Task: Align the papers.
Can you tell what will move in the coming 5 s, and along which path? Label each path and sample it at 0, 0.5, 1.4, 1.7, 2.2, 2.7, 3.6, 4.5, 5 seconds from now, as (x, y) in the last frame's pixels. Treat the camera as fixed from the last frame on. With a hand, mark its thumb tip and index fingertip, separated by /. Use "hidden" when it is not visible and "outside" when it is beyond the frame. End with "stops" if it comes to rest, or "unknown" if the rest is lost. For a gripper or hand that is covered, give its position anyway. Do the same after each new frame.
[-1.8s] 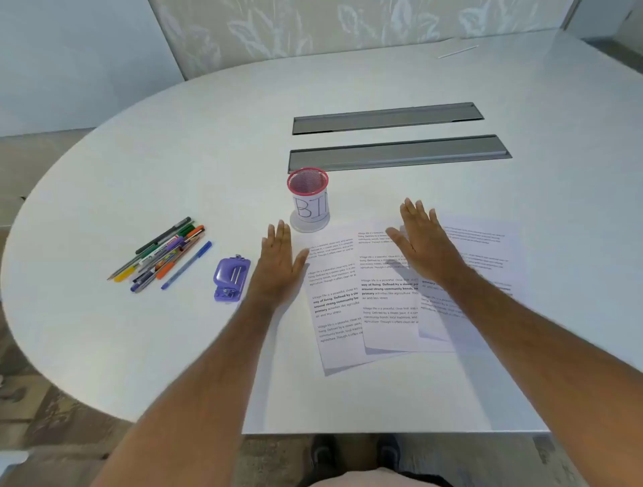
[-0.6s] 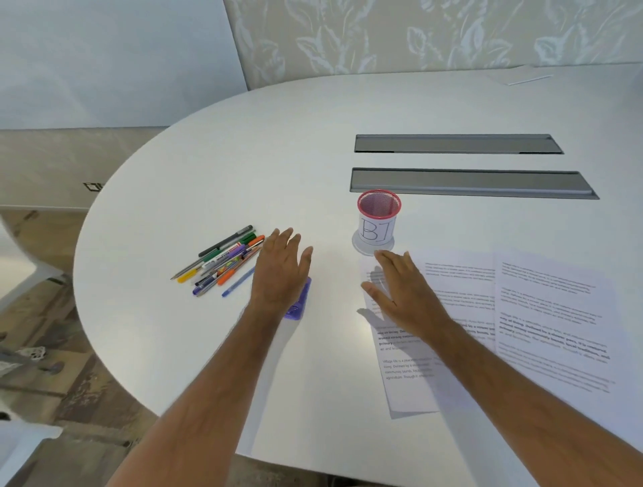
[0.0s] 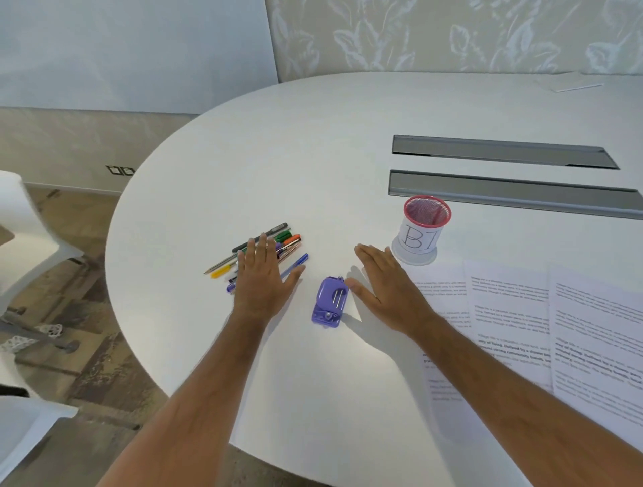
stack of printed papers: (527, 346) (527, 346) (527, 346) (527, 346) (527, 346) (527, 346) (510, 357) (519, 362) (522, 363)
blue pen: (292, 267) (286, 264) (278, 246) (270, 254) stops
left hand: (297, 266)/(267, 239) (283, 267)/(255, 241) (276, 246)/(254, 225) (319, 272)/(314, 259) (327, 298)/(328, 283) (395, 312)/(389, 284) (441, 325)/(415, 298) (471, 312)/(439, 293) (483, 315)/(447, 293)
right hand: (349, 277)/(358, 248) (299, 269)/(303, 245) (308, 261)/(311, 247) (342, 280)/(336, 268) (372, 305)/(369, 283) (433, 312)/(442, 282) (614, 360)/(606, 334) (632, 366)/outside (627, 373)/(638, 353)

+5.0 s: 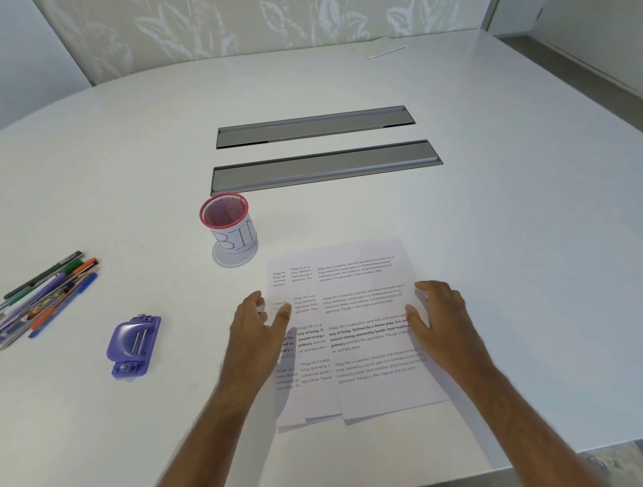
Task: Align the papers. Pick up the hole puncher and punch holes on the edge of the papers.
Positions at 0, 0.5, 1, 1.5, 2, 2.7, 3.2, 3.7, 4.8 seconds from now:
stack of printed papers: (349, 326) (349, 329) (350, 329) (351, 321) (344, 324) (327, 224) (323, 231) (333, 225) (293, 193)
left hand: (283, 302)/(257, 288) (293, 307)/(275, 294) (307, 306)/(291, 294) (311, 293)/(303, 292) (315, 293)/(318, 289) (275, 229)/(279, 208) (283, 234)/(283, 217) (290, 232)/(287, 215) (274, 225)/(269, 204)
right hand: (410, 311)/(417, 290) (398, 314)/(402, 298) (391, 315)/(392, 296) (389, 316)/(391, 295) (386, 315)/(386, 295) (370, 204)/(369, 191) (345, 233)/(350, 221) (354, 240)/(358, 229) (368, 255)/(369, 235)

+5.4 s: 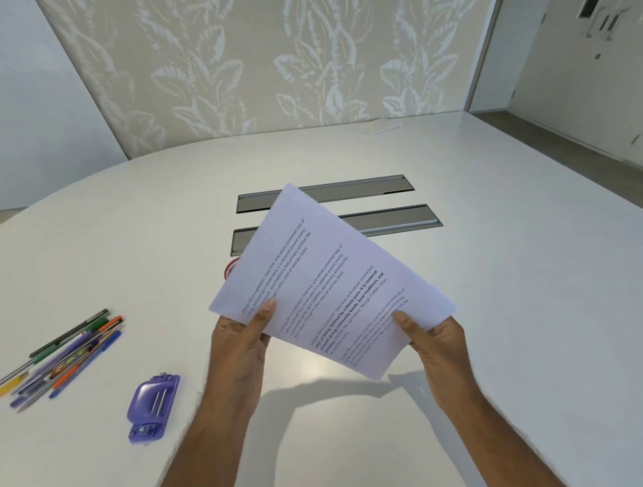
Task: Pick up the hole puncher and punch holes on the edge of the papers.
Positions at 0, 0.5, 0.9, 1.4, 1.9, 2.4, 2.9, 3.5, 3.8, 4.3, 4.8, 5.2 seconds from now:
stack of printed papers: (327, 286) (356, 325) (352, 300) (357, 310) (352, 322) (345, 301) (349, 280) (356, 303) (350, 291) (355, 301) stops
left hand: (274, 302)/(258, 272) (286, 320)/(288, 319) (285, 309)/(283, 294) (301, 322)/(298, 308) (299, 332)/(295, 326) (285, 319)/(277, 307) (300, 313)/(296, 295) (302, 329)/(302, 321) (312, 294)/(312, 289) (316, 299)/(321, 292) (318, 307)/(321, 294) (321, 312)/(322, 302)
right hand: (399, 314)/(405, 294) (414, 319)/(418, 305) (420, 299)/(423, 286) (408, 317)/(413, 305) (399, 334)/(404, 325) (408, 317)/(413, 300) (385, 303)/(384, 290) (396, 302)/(395, 297) (386, 281)/(383, 270) (378, 302)/(381, 296) (372, 310)/(373, 302) (372, 319)/(373, 309)

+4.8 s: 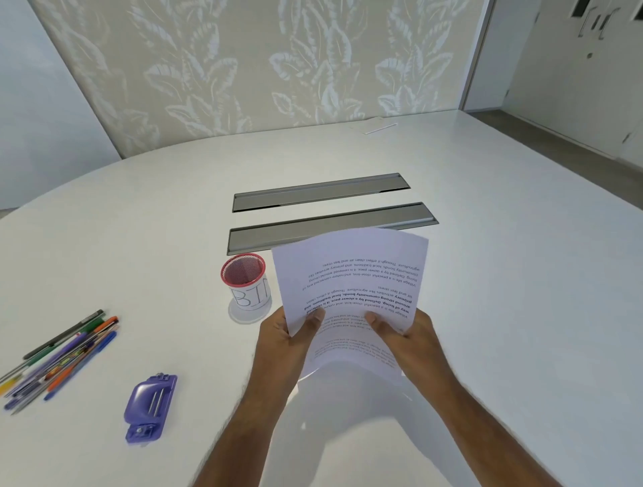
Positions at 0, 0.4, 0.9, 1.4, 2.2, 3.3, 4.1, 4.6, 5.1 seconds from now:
stack of printed papers: (349, 301) (353, 303) (344, 289) (321, 262) (352, 297) (352, 312) (348, 297) (327, 324) (311, 366)
left hand: (316, 304)/(318, 292) (318, 310)/(320, 300) (313, 307)/(315, 294) (307, 296)/(299, 269) (274, 310)/(270, 303) (297, 329)/(295, 316) (289, 332)/(277, 313) (277, 372)/(271, 353) (237, 400)/(241, 387)
right hand: (369, 307)/(371, 299) (369, 316)/(370, 306) (374, 324)/(376, 311) (385, 317)/(387, 292) (419, 300)/(421, 291) (395, 326)/(398, 317) (397, 315)/(402, 294) (358, 325)/(364, 304) (340, 347)/(346, 331)

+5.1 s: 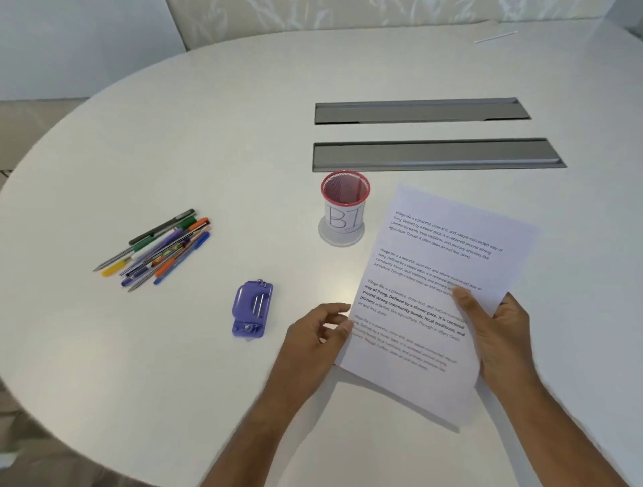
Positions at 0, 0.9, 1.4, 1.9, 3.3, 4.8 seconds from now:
stack of printed papers: (427, 301) (369, 327) (362, 324) stops
purple hole puncher: (252, 308) (265, 312) (294, 316) (302, 318) stops
left hand: (346, 320)/(352, 308) (260, 301)/(262, 284) (295, 304)/(300, 296) (301, 280)/(299, 279) (285, 280)/(296, 272) (297, 299)/(298, 294)
right hand: (460, 288)/(466, 272) (393, 301)/(397, 289) (383, 299)/(386, 285) stops

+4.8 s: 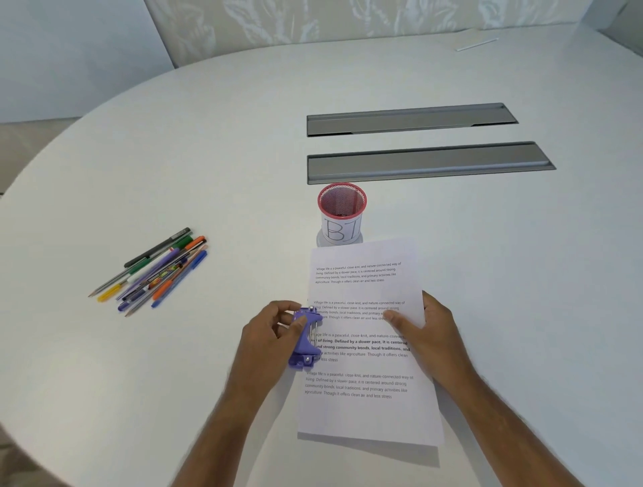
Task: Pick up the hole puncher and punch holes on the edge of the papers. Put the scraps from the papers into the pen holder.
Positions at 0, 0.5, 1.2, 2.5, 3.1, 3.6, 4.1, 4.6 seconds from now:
stack of printed papers: (367, 336) (405, 333) (440, 336) (559, 229) (519, 239) (488, 196) (496, 237) (515, 255)
purple hole puncher: (304, 336) (270, 323) (239, 328) (269, 331) stops
left hand: (299, 316)/(300, 311) (257, 302)/(264, 297) (225, 308)/(231, 301) (508, 225)/(514, 216) (495, 247)/(488, 230) (481, 227)/(464, 198) (412, 236)/(408, 207) (440, 253)/(435, 242)
right hand: (387, 313)/(390, 298) (426, 306)/(430, 289) (461, 306)/(466, 291) (611, 241)/(608, 215) (558, 275)/(563, 256) (586, 286)/(560, 255) (592, 273)/(580, 250) (596, 263)/(600, 255)

